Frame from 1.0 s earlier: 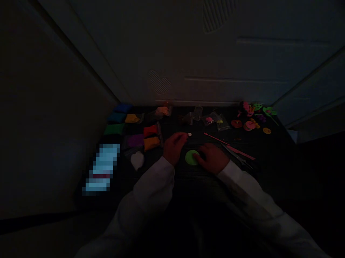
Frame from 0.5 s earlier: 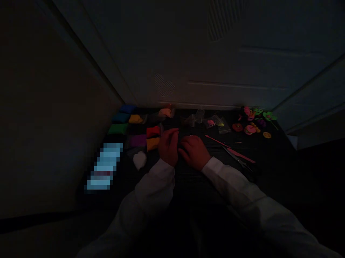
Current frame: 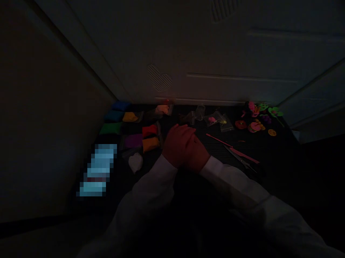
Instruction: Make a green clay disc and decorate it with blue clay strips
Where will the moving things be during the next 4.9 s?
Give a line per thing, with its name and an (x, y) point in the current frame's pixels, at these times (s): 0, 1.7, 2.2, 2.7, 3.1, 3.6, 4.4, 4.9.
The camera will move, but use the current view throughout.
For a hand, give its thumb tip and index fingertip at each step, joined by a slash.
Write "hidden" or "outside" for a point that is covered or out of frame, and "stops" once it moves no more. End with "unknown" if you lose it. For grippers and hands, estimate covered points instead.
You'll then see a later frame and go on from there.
left hand: (192, 137)/(196, 130) (163, 130)/(162, 121) (156, 128)/(155, 118) (165, 131)/(167, 118) (161, 130)/(161, 117) (160, 130)/(158, 117) (160, 130)/(159, 119) (156, 129)/(156, 118)
right hand: (177, 150)/(173, 137) (177, 160)/(177, 139) unknown

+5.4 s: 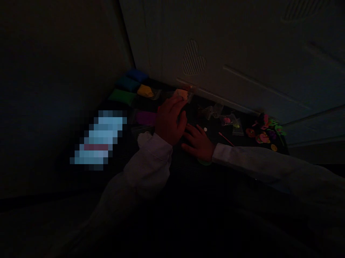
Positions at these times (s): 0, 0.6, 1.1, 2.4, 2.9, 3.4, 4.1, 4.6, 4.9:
left hand: (184, 113)/(187, 102) (183, 112)/(186, 100) (181, 110)/(183, 99) (236, 158)/(235, 142) (236, 161)/(235, 142) (238, 144)/(235, 126) (169, 119)/(164, 96) stops
right hand: (182, 146)/(179, 132) (182, 162)/(178, 140) (180, 162)/(176, 139) (283, 151)/(275, 140) unknown

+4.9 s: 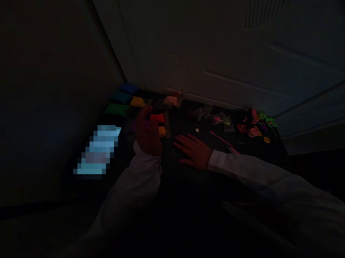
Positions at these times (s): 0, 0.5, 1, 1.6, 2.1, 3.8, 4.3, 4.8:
left hand: (154, 124)/(149, 107) (147, 121)/(145, 106) (153, 121)/(147, 106) (151, 123)/(148, 108) (149, 123)/(146, 108) (151, 126)/(145, 110) (153, 126)/(148, 110) (154, 126)/(150, 110)
right hand: (180, 163)/(174, 143) (180, 164)/(173, 145) (188, 145)/(181, 129) (179, 167)/(171, 146) (184, 160)/(177, 140) (182, 153)/(176, 136) (183, 169)/(175, 147) (180, 153)/(174, 139)

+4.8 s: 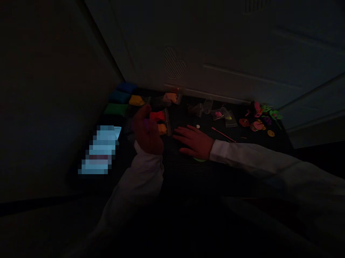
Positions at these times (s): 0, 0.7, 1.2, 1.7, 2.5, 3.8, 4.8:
green clay disc: (201, 156) hidden hidden hidden hidden (208, 129) (207, 125)
left hand: (153, 123)/(148, 107) (153, 124)/(148, 108) (153, 123)/(149, 108) (154, 121)/(150, 108) (152, 121)/(148, 107) (196, 119)/(202, 131) (206, 132)/(204, 128)
right hand: (182, 150)/(175, 136) (175, 152)/(169, 135) (184, 159)/(176, 141) (185, 159)/(176, 140) (183, 165)/(173, 147) (218, 136)/(214, 133) (212, 130)/(210, 130)

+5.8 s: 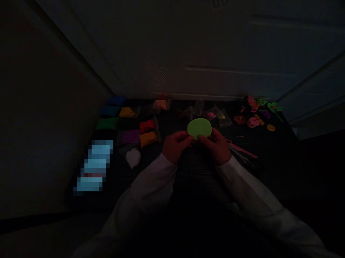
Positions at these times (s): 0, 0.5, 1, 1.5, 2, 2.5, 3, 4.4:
green clay disc: (199, 129) (197, 134) (196, 143) stops
left hand: (194, 137)/(193, 136) (189, 135)/(188, 133) (194, 139)/(193, 137) (197, 140)/(195, 137) (197, 140)/(195, 134) (200, 144)/(198, 140) (200, 144)/(198, 141) (195, 139)/(194, 134)
right hand: (200, 137)/(202, 130) (199, 140)/(201, 132) (200, 139)/(199, 135) stops

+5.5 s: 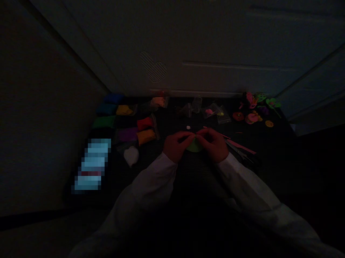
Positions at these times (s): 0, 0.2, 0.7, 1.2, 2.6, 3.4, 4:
green clay disc: (194, 145) (195, 145) (193, 141) (193, 142) (200, 144) stops
left hand: (194, 137)/(195, 136) (194, 136)/(195, 135) (190, 133)/(190, 131) (190, 134)/(191, 133) (193, 135)/(195, 136) stops

